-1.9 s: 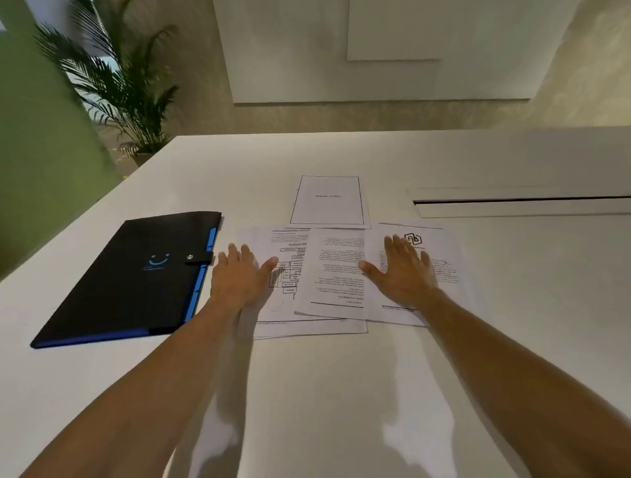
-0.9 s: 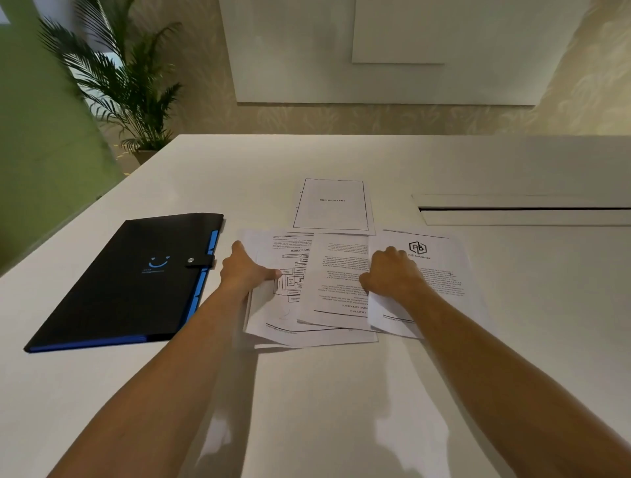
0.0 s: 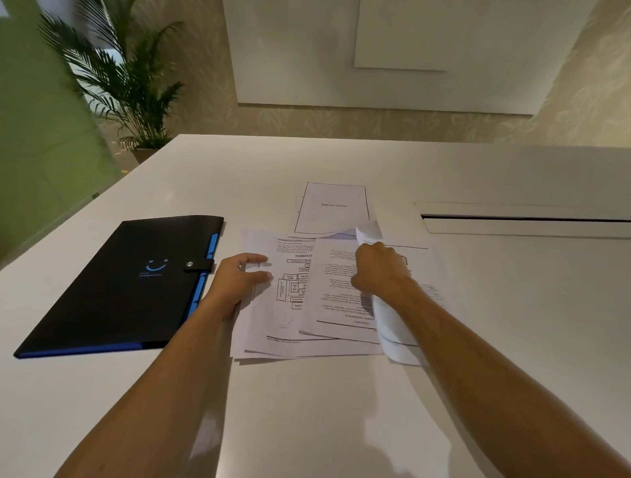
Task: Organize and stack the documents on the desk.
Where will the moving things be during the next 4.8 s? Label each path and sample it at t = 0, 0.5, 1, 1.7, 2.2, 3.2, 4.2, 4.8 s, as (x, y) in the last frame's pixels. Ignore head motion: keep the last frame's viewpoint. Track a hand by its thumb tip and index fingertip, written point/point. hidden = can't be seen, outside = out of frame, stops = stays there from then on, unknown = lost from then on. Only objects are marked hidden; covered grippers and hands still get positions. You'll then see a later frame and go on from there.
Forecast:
stack of white printed documents: (340, 294) (324, 295) (325, 296) (332, 299) (332, 299) (344, 209) stops
left hand: (270, 275)/(268, 261) (267, 263)/(266, 262) (274, 261)/(237, 242) (308, 276)/(290, 259) (309, 277)/(288, 261) (302, 188)/(274, 170) (290, 201)/(294, 188) (304, 216)/(297, 205)
right hand: (359, 277)/(363, 268) (270, 266)/(286, 250) (370, 256)/(396, 256) (349, 272)/(374, 252) (370, 268)/(390, 257) (386, 194)/(403, 175) (382, 224)/(390, 203) (376, 244)/(381, 223)

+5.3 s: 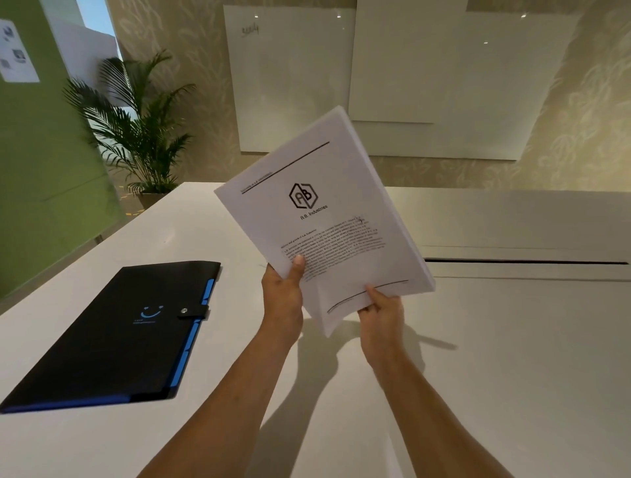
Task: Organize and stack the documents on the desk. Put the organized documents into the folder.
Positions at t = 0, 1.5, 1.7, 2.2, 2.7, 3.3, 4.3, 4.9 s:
stack of white printed documents: (325, 225) (332, 279) (332, 279) (341, 263) (325, 241) (340, 246) (377, 297) (382, 309)
left hand: (302, 256)/(296, 241) (271, 279)/(259, 262) (269, 276)/(260, 261) (266, 257)/(259, 258) (307, 256)/(290, 239) (302, 243)/(290, 224) (322, 286)/(307, 262) (331, 281)/(325, 269)
right hand: (362, 289)/(372, 271) (387, 289)/(385, 272) (384, 287)/(382, 277) (396, 269)/(393, 261) (362, 280)/(367, 271) (376, 247)/(388, 230) (405, 301)/(407, 292) (412, 310)/(414, 306)

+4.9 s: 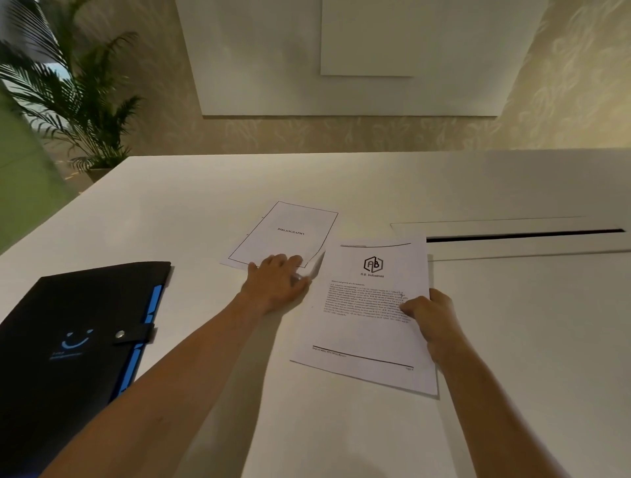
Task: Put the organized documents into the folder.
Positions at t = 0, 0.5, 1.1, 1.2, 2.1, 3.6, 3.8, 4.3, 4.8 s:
stack of white printed documents: (368, 306) (366, 307) (351, 324) (348, 325) (309, 251) (307, 267) (305, 259) (306, 238) (312, 279)
bordered bibliography sheet: (288, 235) (286, 235) (351, 293) (348, 293) (309, 243) (306, 264) (304, 257) (306, 237) (308, 277)
left hand: (307, 278)/(299, 261) (265, 249)/(266, 249) (362, 366)/(358, 357) (376, 367)/(357, 365) (255, 253)/(233, 233) (263, 258)/(259, 250) (254, 255)/(253, 247) (268, 262)/(261, 249) (234, 263)/(219, 240)
right hand: (403, 308)/(404, 300) (402, 310)/(407, 300) (387, 291)/(386, 300) (383, 312)/(387, 304) (355, 275)/(370, 239) (361, 275)/(362, 262) (357, 278)/(375, 258) (362, 288)/(367, 272) (384, 276)/(381, 259)

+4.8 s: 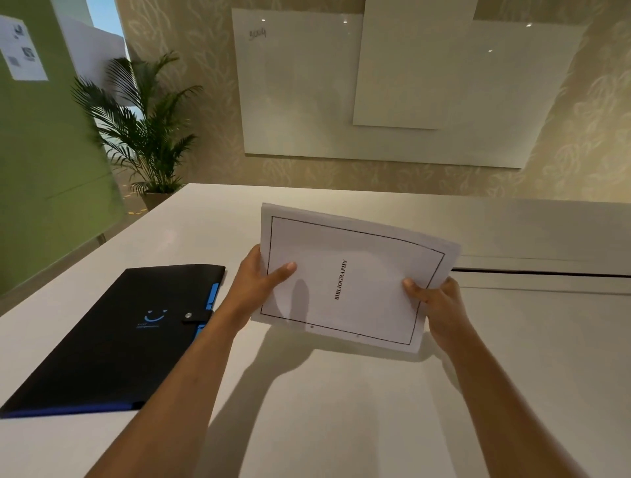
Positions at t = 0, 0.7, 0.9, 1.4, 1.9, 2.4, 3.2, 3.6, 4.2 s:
stack of white printed documents: (347, 280) (343, 278) (344, 275) (348, 276) (328, 264) (320, 251) (344, 275) (337, 309) (335, 334)
bordered bibliography sheet: (343, 280) (339, 278) (340, 274) (344, 275) (326, 263) (320, 251) (342, 276) (336, 303) (334, 327)
left hand: (292, 260)/(279, 245) (284, 284)/(278, 275) (281, 283)/(275, 274) (280, 280)/(275, 274) (305, 281)/(295, 275) (285, 255)/(271, 237) (303, 280)/(294, 265) (295, 299)/(288, 285) (295, 323)/(289, 320)
right hand: (405, 284)/(403, 270) (398, 292)/(400, 276) (400, 291)/(403, 274) (402, 293)/(403, 281) (366, 307)/(370, 294) (388, 289)/(403, 273) (377, 290)/(389, 276) (374, 313)/(373, 296) (370, 337)/(376, 321)

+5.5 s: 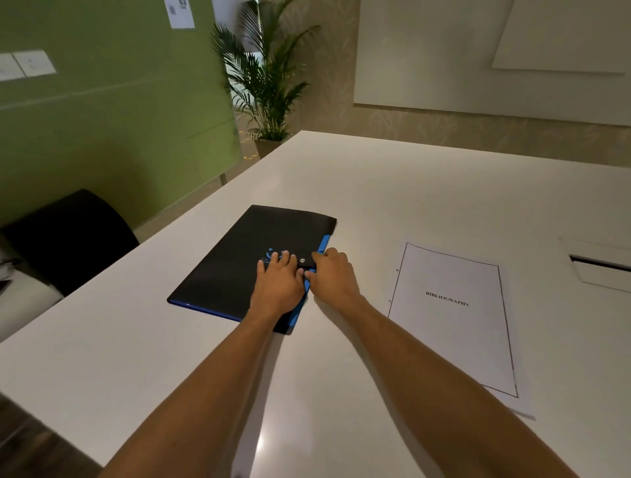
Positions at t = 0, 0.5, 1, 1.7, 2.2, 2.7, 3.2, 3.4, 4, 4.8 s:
black and blue smiley folder: (258, 263) (266, 264) (266, 264) (276, 265) (294, 258) (305, 258) (312, 255) (314, 257) (315, 265) (316, 267)
left hand: (298, 267)/(292, 254) (306, 270)/(302, 255) (315, 269)/(302, 256) (329, 269)/(331, 258) (338, 259)/(310, 210) (314, 239)/(340, 207) (343, 258)/(323, 227) (332, 248)/(326, 221) (371, 272)/(348, 274) (394, 298)/(353, 279)
right hand: (307, 267)/(313, 258) (312, 264)/(317, 259) (316, 258)/(322, 246) (346, 260)/(348, 255) (371, 261)/(362, 255) (376, 252)/(368, 244) (381, 248)/(371, 241) (380, 248)/(375, 239) (496, 294)/(517, 290) (495, 308)/(503, 318)

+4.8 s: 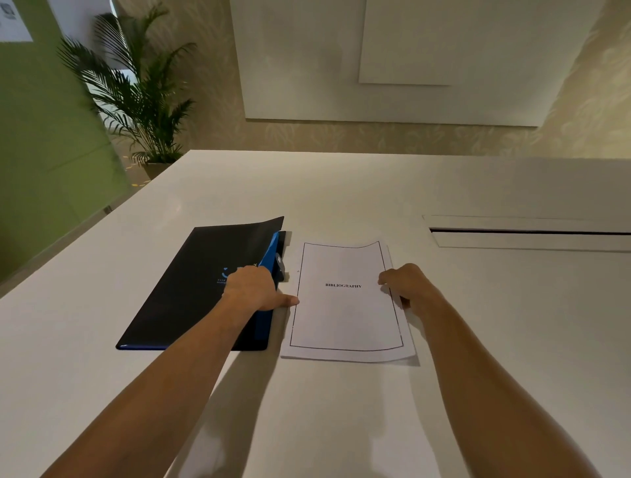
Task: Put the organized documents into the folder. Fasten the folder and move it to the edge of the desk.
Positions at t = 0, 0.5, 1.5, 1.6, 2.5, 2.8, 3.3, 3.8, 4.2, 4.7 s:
stack of white printed documents: (344, 296) (345, 295) (315, 268) (319, 268) hidden hidden hidden hidden hidden hidden
bordered bibliography sheet: (343, 288) (344, 286) (315, 268) (319, 268) hidden hidden hidden hidden hidden hidden
black and blue smiley folder: (209, 286) (208, 287) (269, 279) (279, 279) (303, 288) stops
left hand: (298, 297)/(258, 288) (298, 297)/(258, 283) (304, 264)/(299, 256) (315, 261)/(311, 251) (359, 285)/(352, 256) (358, 279)/(344, 258) (347, 283)/(337, 289) (345, 286)/(347, 271) (346, 288)/(348, 273) (300, 280)/(295, 267)
right hand: (380, 283)/(387, 289) (382, 299)/(388, 281) (319, 255)/(329, 239) (315, 251)/(323, 246) (362, 274)/(357, 271) (364, 268)/(362, 268) (359, 280)/(354, 274) (356, 286)/(352, 272) (354, 287)/(352, 274) (367, 293)/(371, 280)

